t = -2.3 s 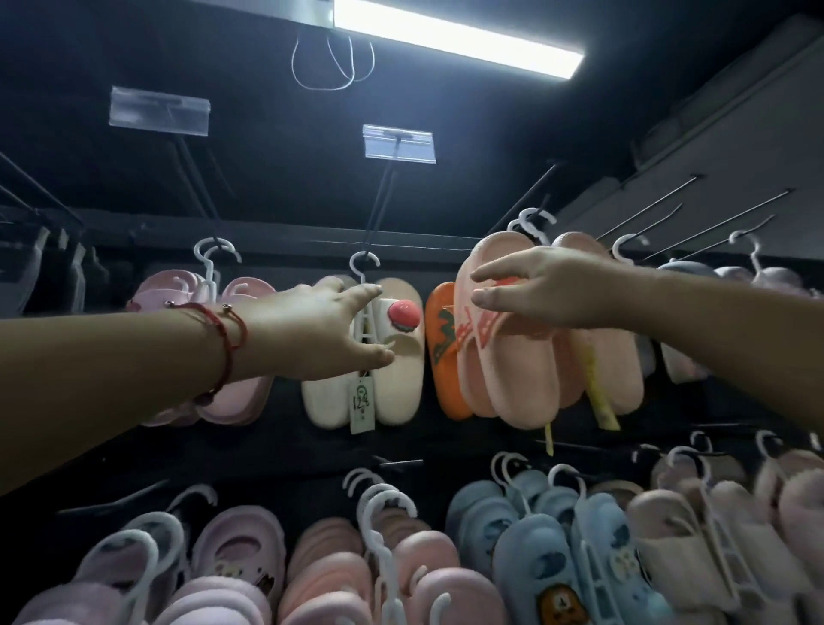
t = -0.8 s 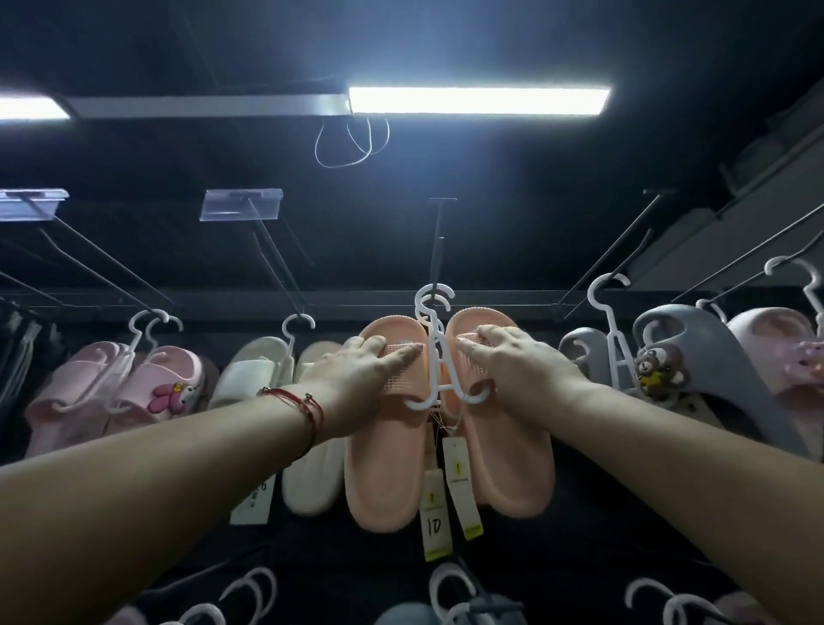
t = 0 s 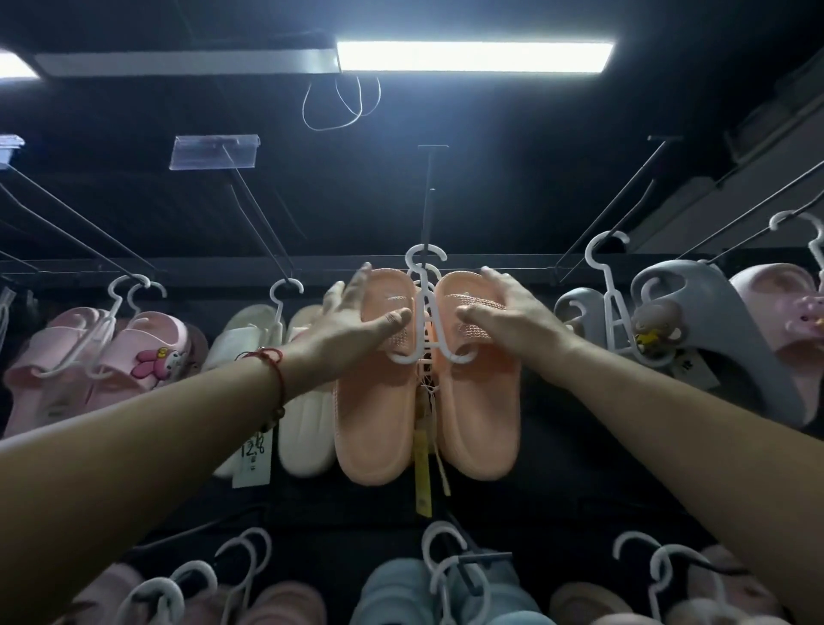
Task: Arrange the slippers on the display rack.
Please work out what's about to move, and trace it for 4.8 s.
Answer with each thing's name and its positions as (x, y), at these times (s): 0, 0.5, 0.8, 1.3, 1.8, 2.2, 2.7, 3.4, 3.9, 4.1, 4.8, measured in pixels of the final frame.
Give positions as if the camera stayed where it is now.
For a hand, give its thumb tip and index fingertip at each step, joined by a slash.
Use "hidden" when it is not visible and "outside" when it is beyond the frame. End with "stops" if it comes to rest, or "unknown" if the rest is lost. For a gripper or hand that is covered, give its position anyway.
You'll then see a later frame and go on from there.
pair of grey bear slippers: (657, 341) (657, 341) (657, 341) (657, 341) (657, 341) (657, 341) (657, 341) (665, 344) (662, 351) (652, 353) (604, 367)
left hand: (411, 311)/(371, 260) (403, 321)/(360, 316) (398, 322)/(363, 322) (397, 325)/(365, 329) (382, 371)/(345, 330) (321, 439)/(310, 368) (438, 406)/(418, 335) (598, 384)/(584, 301) (606, 362)/(621, 292) (598, 352)/(608, 302) (571, 353)/(588, 313)
right hand: (452, 309)/(477, 266) (457, 313)/(480, 328) (465, 307)/(473, 326) (462, 317)/(476, 337) (461, 348)/(488, 307) (426, 403)/(449, 364) (545, 390)/(565, 363) (692, 358)/(666, 273) (739, 321)/(691, 270) (719, 339)/(682, 274) (652, 358)/(626, 318)

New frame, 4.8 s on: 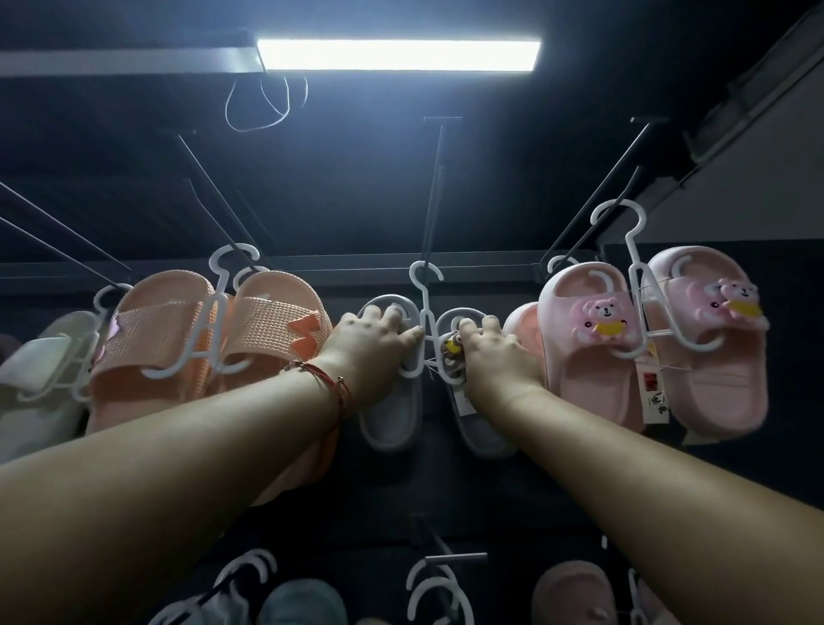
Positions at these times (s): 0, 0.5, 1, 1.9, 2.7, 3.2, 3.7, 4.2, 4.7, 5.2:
pair of pink bear slippers: (650, 345) (650, 345) (650, 345) (650, 345) (650, 345) (650, 345) (650, 345) (661, 346) (632, 351) (611, 368)
left hand: (394, 359)/(420, 316) (386, 373)/(413, 339) (392, 378)/(412, 337) (415, 367)/(365, 345) (426, 414)/(418, 334) (414, 451)/(396, 352) (553, 403)/(514, 311) (619, 378)/(623, 273) (559, 343)/(571, 296) (572, 362)/(573, 320)
right hand: (484, 363)/(465, 320) (472, 383)/(457, 330) (454, 369)/(463, 348) (443, 360)/(483, 349) (441, 405)/(449, 338) (520, 434)/(512, 358) (704, 371)/(666, 302) (741, 360)/(704, 269) (695, 340)/(655, 286) (650, 358)/(623, 311)

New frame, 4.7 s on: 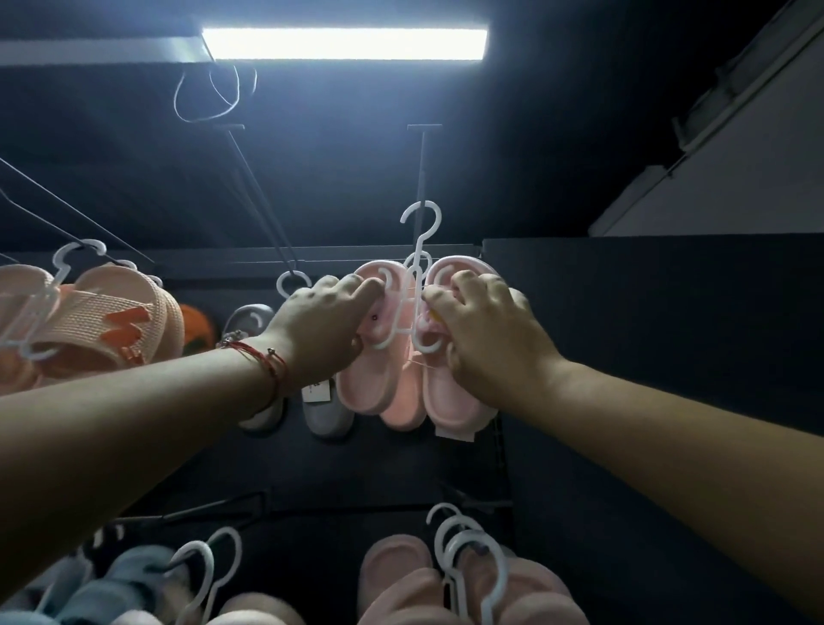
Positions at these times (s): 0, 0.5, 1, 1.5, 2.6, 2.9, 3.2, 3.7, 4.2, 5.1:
pair of pink bear slippers: (420, 343) (432, 358) (430, 363) (424, 363) (424, 361) stops
pair of dusty pink ribbed smiley slippers: (483, 612) (483, 612) (483, 612) (483, 612) (483, 612) (483, 612) (483, 612) (483, 612) outside outside
left hand: (354, 335)/(374, 291) (387, 353)/(399, 313) (397, 348)/(404, 309) (412, 319)/(347, 298) (416, 354)/(369, 340) (396, 538)/(376, 425) outside/(361, 579) outside outside outside/(437, 611)
right hand: (449, 334)/(427, 283) (456, 350)/(442, 306) (452, 351)/(443, 314) (445, 314)/(489, 304) (465, 321)/(504, 319) (505, 470)/(521, 406) outside/(538, 546) outside outside outside/(502, 600)

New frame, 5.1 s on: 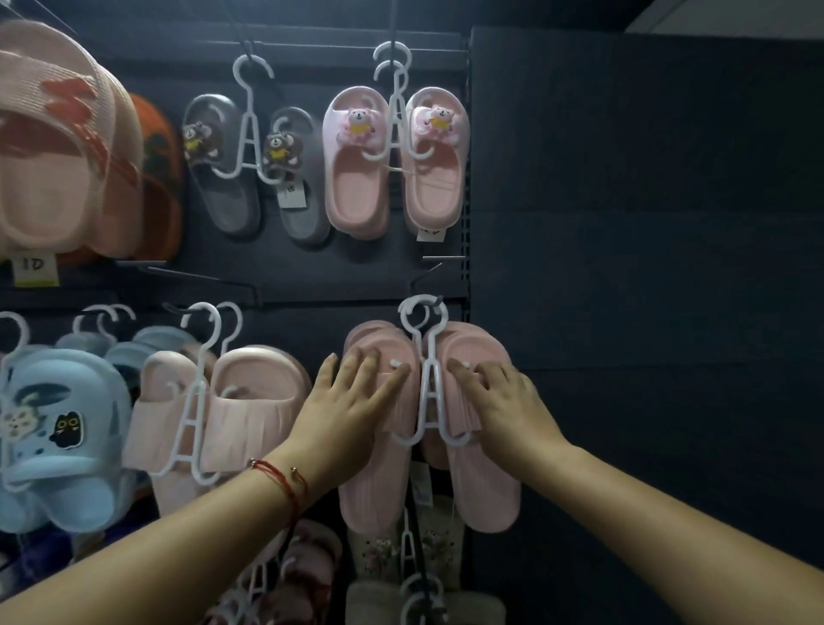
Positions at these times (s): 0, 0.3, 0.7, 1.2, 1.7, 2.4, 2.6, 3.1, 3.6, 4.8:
pair of pale pink wavy-strap slippers: (216, 438) (216, 438) (216, 438) (216, 438) (216, 438) (216, 438) (216, 438) (225, 449) (222, 444) (250, 422)
left hand: (363, 415)/(402, 353) (367, 409)/(395, 348) (411, 416)/(394, 347) (411, 402)/(338, 346) (415, 402)/(346, 359) (415, 458)/(399, 391) (363, 481)/(357, 414) (175, 533)/(195, 401) (165, 494)/(200, 382) (228, 429)/(249, 354)
right hand: (475, 419)/(452, 348) (462, 404)/(445, 341) (456, 414)/(450, 346) (463, 390)/(521, 351) (462, 388)/(477, 374) (492, 406)/(507, 352) (468, 422)/(473, 366) (280, 450)/(292, 383) (220, 477)/(243, 395) (262, 409)/(273, 353)

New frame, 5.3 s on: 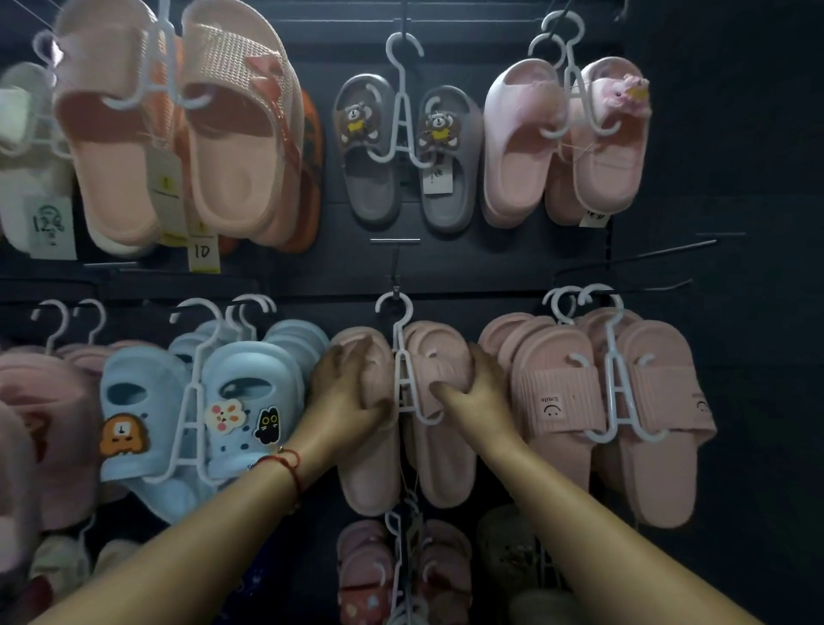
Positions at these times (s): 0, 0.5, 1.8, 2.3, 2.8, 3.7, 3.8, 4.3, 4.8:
pair of light blue cartoon slippers: (202, 428) (202, 428) (202, 428) (211, 431) (220, 434) (249, 434) (245, 436) (216, 434) (232, 430)
left hand: (390, 398)/(363, 335) (395, 396)/(358, 358) (273, 502)/(258, 386) (148, 512)/(155, 392) (110, 528)/(166, 410) (170, 478)/(210, 391) (172, 477)/(210, 388) (186, 407)/(145, 339) (214, 420)/(153, 368)
right hand: (427, 388)/(459, 349) (412, 385)/(466, 361) (446, 478)/(460, 407) (267, 500)/(300, 408) (218, 491)/(204, 385) (282, 449)/(264, 377) (273, 438)/(254, 368) (205, 415)/(245, 352) (223, 401)/(305, 365)

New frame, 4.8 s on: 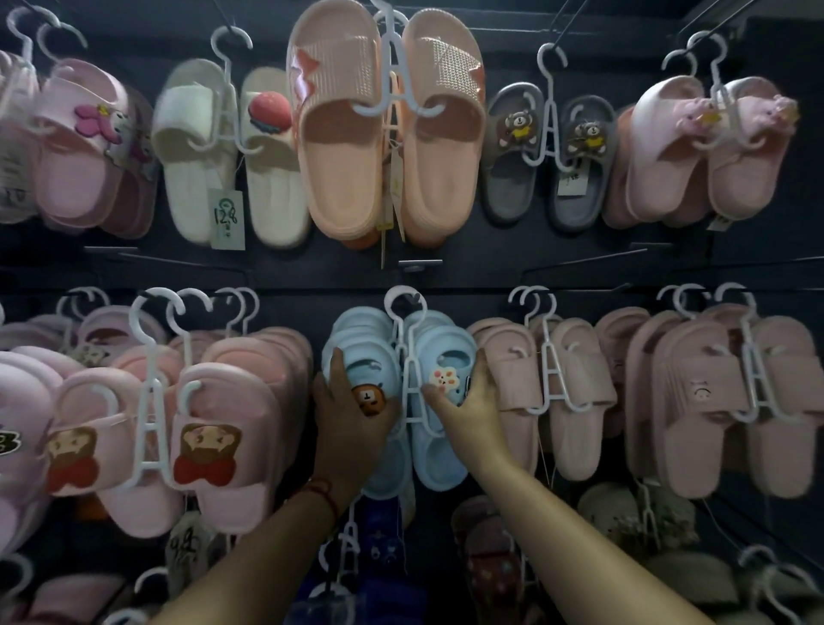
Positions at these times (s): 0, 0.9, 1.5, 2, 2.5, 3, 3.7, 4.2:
pair of pink slippers with girl and red bow: (162, 448) (162, 448) (162, 448) (162, 448) (160, 455) (188, 448) (205, 444) (210, 437)
left hand: (398, 400)/(337, 352) (418, 507)/(395, 417) outside/(340, 473) outside/(241, 472) (66, 566)/(94, 437) (84, 558)/(131, 414) (89, 474)/(151, 405) (104, 454)/(160, 394)
right hand: (422, 383)/(469, 351) (460, 449)/(487, 399) (512, 560)/(516, 463) (438, 591)/(446, 467) (174, 525)/(204, 421) (225, 508)/(197, 412) (245, 453)/(223, 380) (245, 462)/(237, 393)

